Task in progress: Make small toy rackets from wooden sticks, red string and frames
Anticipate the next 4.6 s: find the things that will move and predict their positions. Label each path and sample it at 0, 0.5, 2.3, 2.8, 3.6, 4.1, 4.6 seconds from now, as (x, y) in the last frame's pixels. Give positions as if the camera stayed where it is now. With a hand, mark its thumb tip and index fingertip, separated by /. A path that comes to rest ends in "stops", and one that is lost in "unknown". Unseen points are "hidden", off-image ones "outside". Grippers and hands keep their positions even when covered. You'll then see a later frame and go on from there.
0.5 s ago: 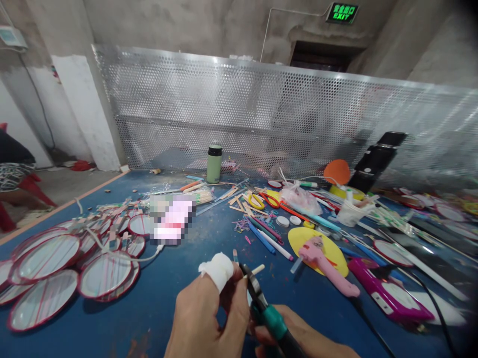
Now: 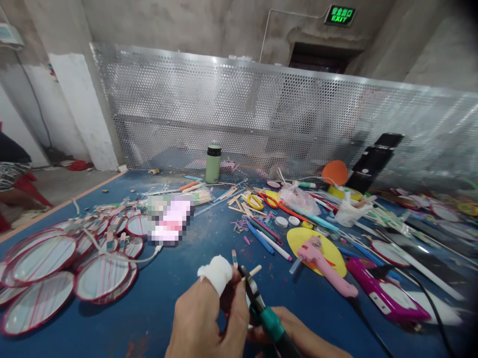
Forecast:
green-handled cutting pliers: hidden (264, 281) (226, 229) (226, 230) (262, 203) (250, 196) (252, 199)
short thin wooden stick: (253, 271) (252, 249) hidden hidden hidden (221, 232) (227, 225)
left hand: (240, 286)/(238, 275) (249, 261)/(249, 270) (259, 210)/(260, 221) (263, 214)/(262, 224) (215, 208)/(213, 212) (213, 230)/(216, 232) (225, 228)/(223, 234)

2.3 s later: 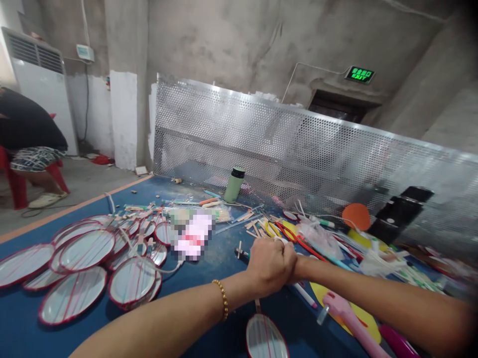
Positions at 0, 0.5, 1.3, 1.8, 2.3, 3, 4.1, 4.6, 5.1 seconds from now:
green-handled cutting pliers: (244, 256) (244, 256) (287, 236) (270, 224) (275, 230) (286, 243) stops
short thin wooden stick: hidden hidden hidden (241, 258) (253, 253) (280, 288) hidden (263, 269) (270, 278)
left hand: (288, 244)/(284, 255) (290, 248)/(286, 259) (241, 232)/(238, 236) (233, 255)/(235, 257) (251, 256)/(247, 262) (297, 301)/(277, 308) unknown

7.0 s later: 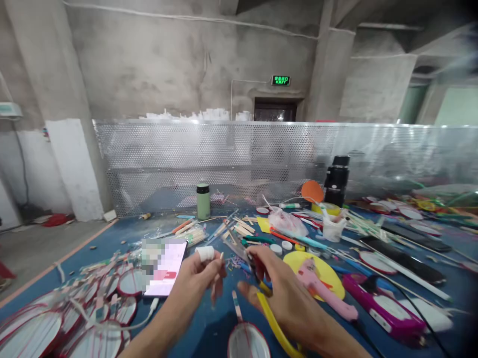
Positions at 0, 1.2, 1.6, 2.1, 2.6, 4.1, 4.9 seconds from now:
red and yellow scissors: (258, 281) (250, 283) (270, 273) (276, 263) (272, 261) (254, 278) (256, 287)
short thin wooden stick: (222, 257) hidden (233, 268) (254, 274) (253, 274) hidden hidden
left hand: (228, 258)/(226, 274) (236, 281)/(233, 290) (237, 269)/(234, 279) (257, 273)/(254, 281) (254, 274)/(258, 280) (236, 267)/(236, 282) (236, 270)/(229, 292)
right hand: (245, 285)/(244, 262) (247, 310)/(242, 282) (254, 278)/(253, 275) (258, 271)/(250, 256) (253, 275)/(246, 256) (254, 296)/(248, 269) (248, 306)/(241, 286)

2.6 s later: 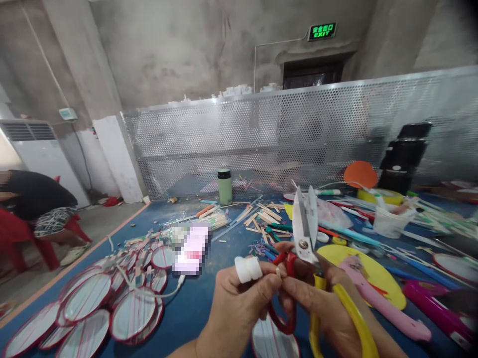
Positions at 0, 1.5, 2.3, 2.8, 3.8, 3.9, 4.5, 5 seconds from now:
red and yellow scissors: (308, 261) (278, 274) (281, 284) (297, 235) (247, 225) stops
short thin wooden stick: (281, 271) hidden hidden (244, 249) (240, 248) (244, 251) (259, 265) (251, 257)
left hand: (282, 272)/(287, 277) (260, 261)/(259, 275) (260, 263)/(252, 285) (250, 250)/(246, 263) (238, 252)/(239, 257) (239, 254)/(241, 259) (258, 269)/(256, 277) (249, 258)/(250, 260)
right hand: (280, 272)/(272, 248) (281, 292)/(274, 262) (274, 301)/(265, 279) (288, 238)/(283, 223) (235, 219)/(236, 217) (238, 231)/(236, 231) (263, 268)/(263, 273) outside/(265, 312)

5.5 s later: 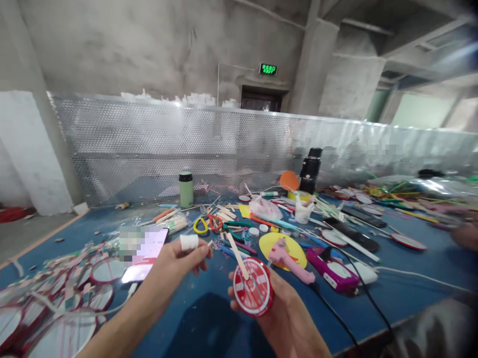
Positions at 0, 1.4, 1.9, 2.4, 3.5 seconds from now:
short thin wooden stick: (209, 245) (208, 300) hidden hidden (205, 263)
round red toy racket with wooden handle: (252, 286) (221, 313) (220, 317) stops
pink hot glue gun: (288, 261) (288, 261) (288, 261) (282, 253) (273, 224)
left hand: (213, 248)/(213, 256) (209, 301)/(209, 312) unknown
right hand: (266, 270)/(243, 267) (215, 336)/(224, 276) (275, 288)/(276, 286) (279, 262)/(287, 258) (264, 231)/(270, 253)

